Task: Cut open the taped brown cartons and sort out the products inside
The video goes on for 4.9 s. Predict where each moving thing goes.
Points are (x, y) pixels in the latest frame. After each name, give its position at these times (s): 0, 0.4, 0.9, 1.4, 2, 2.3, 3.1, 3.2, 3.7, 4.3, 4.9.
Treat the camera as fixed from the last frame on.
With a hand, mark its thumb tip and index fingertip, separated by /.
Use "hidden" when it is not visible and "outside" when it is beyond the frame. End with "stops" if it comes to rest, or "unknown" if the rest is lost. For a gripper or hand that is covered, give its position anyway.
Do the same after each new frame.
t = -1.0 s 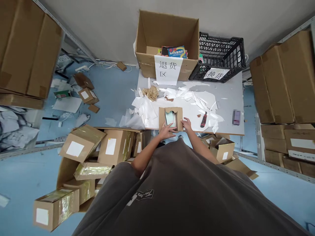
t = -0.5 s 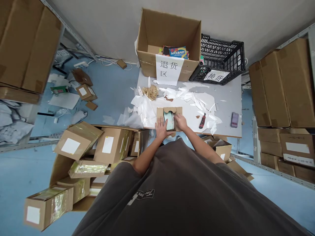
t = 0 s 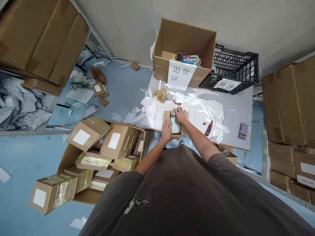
small brown carton with torn flaps: (176, 123) (177, 122) (175, 121) (167, 115) stops
green and white product box: (175, 125) (176, 118) (174, 118) (180, 114) (203, 120) (198, 116) stops
left hand: (178, 136)/(171, 122) (177, 135)/(171, 121) (176, 134)/(168, 122) (172, 127)/(162, 115) (196, 121)/(198, 114) (199, 122)/(195, 113) (194, 123)/(198, 114) (194, 123)/(199, 115) (197, 112)/(200, 111) (190, 122)/(198, 113) (195, 124)/(198, 115)
right hand: (178, 118)/(174, 108) (173, 127)/(174, 121) (169, 126)/(174, 116) (181, 121)/(183, 109) (205, 118)/(202, 112) (197, 122)/(198, 112) (194, 124)/(196, 115) (195, 122)/(196, 113) (194, 122)/(196, 114) (194, 123)/(196, 114) (203, 119)/(201, 117)

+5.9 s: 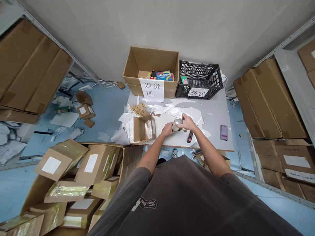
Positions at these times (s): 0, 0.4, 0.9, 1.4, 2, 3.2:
cream tumbler with steel rim: (178, 123) (181, 117) (178, 114) (179, 112) (181, 114) (180, 117)
left hand: (175, 133)/(175, 124) (179, 132)/(175, 115) (180, 127)/(172, 112) (183, 128)/(173, 109) (184, 131)/(175, 110) (185, 134)/(174, 110)
right hand: (178, 125)/(181, 120) (181, 109)/(188, 108) (179, 121)/(179, 106) (178, 122)/(182, 105) (177, 125)/(183, 109) (178, 126)/(179, 111)

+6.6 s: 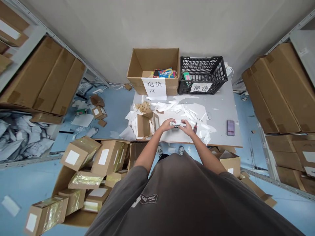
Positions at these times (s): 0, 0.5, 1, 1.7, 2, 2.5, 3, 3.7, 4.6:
small brown carton with torn flaps: (147, 125) (147, 125) (147, 125) (147, 125) (147, 125) (147, 125) (147, 125) (154, 125) (252, 149)
green and white product box: (177, 125) (176, 124) (176, 125) (184, 102) (194, 76) (185, 72) (191, 75) stops
left hand: (174, 127)/(176, 124) (174, 130)/(176, 126) (175, 127)/(172, 120) (179, 110)/(178, 101) (191, 85)/(187, 75) (188, 66)/(182, 58) (168, 80)/(164, 73) (152, 141)/(152, 138) (232, 160)/(234, 159)
right hand: (178, 127)/(179, 122) (179, 129)/(179, 126) (177, 129)/(179, 122) (182, 110)/(184, 104) (192, 85)/(194, 79) (191, 69)/(192, 67) (181, 81)/(182, 76) (158, 142)/(158, 134) (237, 165)/(240, 165)

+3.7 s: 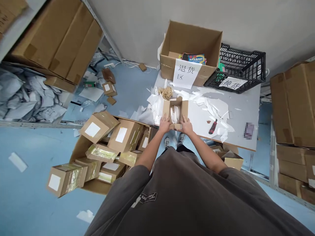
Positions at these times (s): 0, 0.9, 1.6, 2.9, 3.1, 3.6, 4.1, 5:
small brown carton with torn flaps: (175, 113) (278, 155) (276, 190) hidden hidden hidden hidden hidden
small brown carton with yellowish tape: (102, 153) (102, 153) (102, 153) (102, 153) (102, 153) (104, 153) (109, 156) (108, 174)
left hand: (173, 129)/(173, 125) (256, 160)/(257, 160) (263, 172)/(274, 169) (119, 165)/(105, 161) (113, 157)/(99, 156) (114, 157)/(106, 152) (119, 163)/(115, 156) (118, 181)/(91, 175)
right hand: (177, 131)/(178, 122) (258, 166)/(261, 166) (281, 186)/(291, 184) (131, 149)/(122, 141) (123, 146)/(111, 140) (113, 152)/(97, 147) (120, 157)/(101, 158) (122, 175)/(98, 173)

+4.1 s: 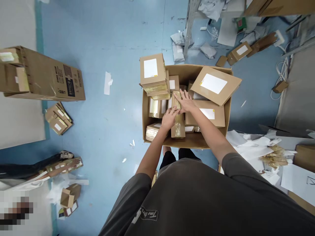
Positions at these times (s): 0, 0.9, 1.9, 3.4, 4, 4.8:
small brown carton with yellowish tape: (177, 102) (180, 125) (234, 187) (231, 178) (234, 178) (243, 188)
left hand: (173, 118)/(179, 109) (166, 136)/(173, 112) (229, 193)/(254, 201) unknown
right hand: (177, 114)/(174, 93) (179, 148)/(183, 128) (227, 202)/(250, 201) (217, 187)/(228, 185) (220, 191)/(232, 188) (259, 210)/(263, 206)

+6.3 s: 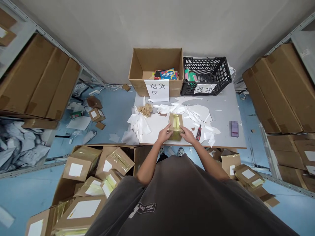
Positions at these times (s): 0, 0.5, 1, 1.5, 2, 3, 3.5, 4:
small brown carton with yellowish tape: (176, 127) (175, 124) (176, 129) (177, 129) (179, 128) (179, 127) (183, 128) (180, 127)
red and black utility knife: (199, 132) (199, 132) (199, 132) (199, 132) (200, 131) (193, 136) (189, 139) (193, 131)
left hand: (173, 132)/(171, 124) (170, 130)/(169, 119) (171, 126)/(168, 118) (171, 138)/(174, 122) (177, 137)/(172, 121) (181, 136)/(176, 121) (182, 136)/(177, 121) (181, 137)/(173, 123)
right hand: (180, 133)/(179, 125) (180, 129)/(179, 119) (182, 125)/(181, 118) (184, 130)/(185, 122) (198, 132)/(200, 132) unknown

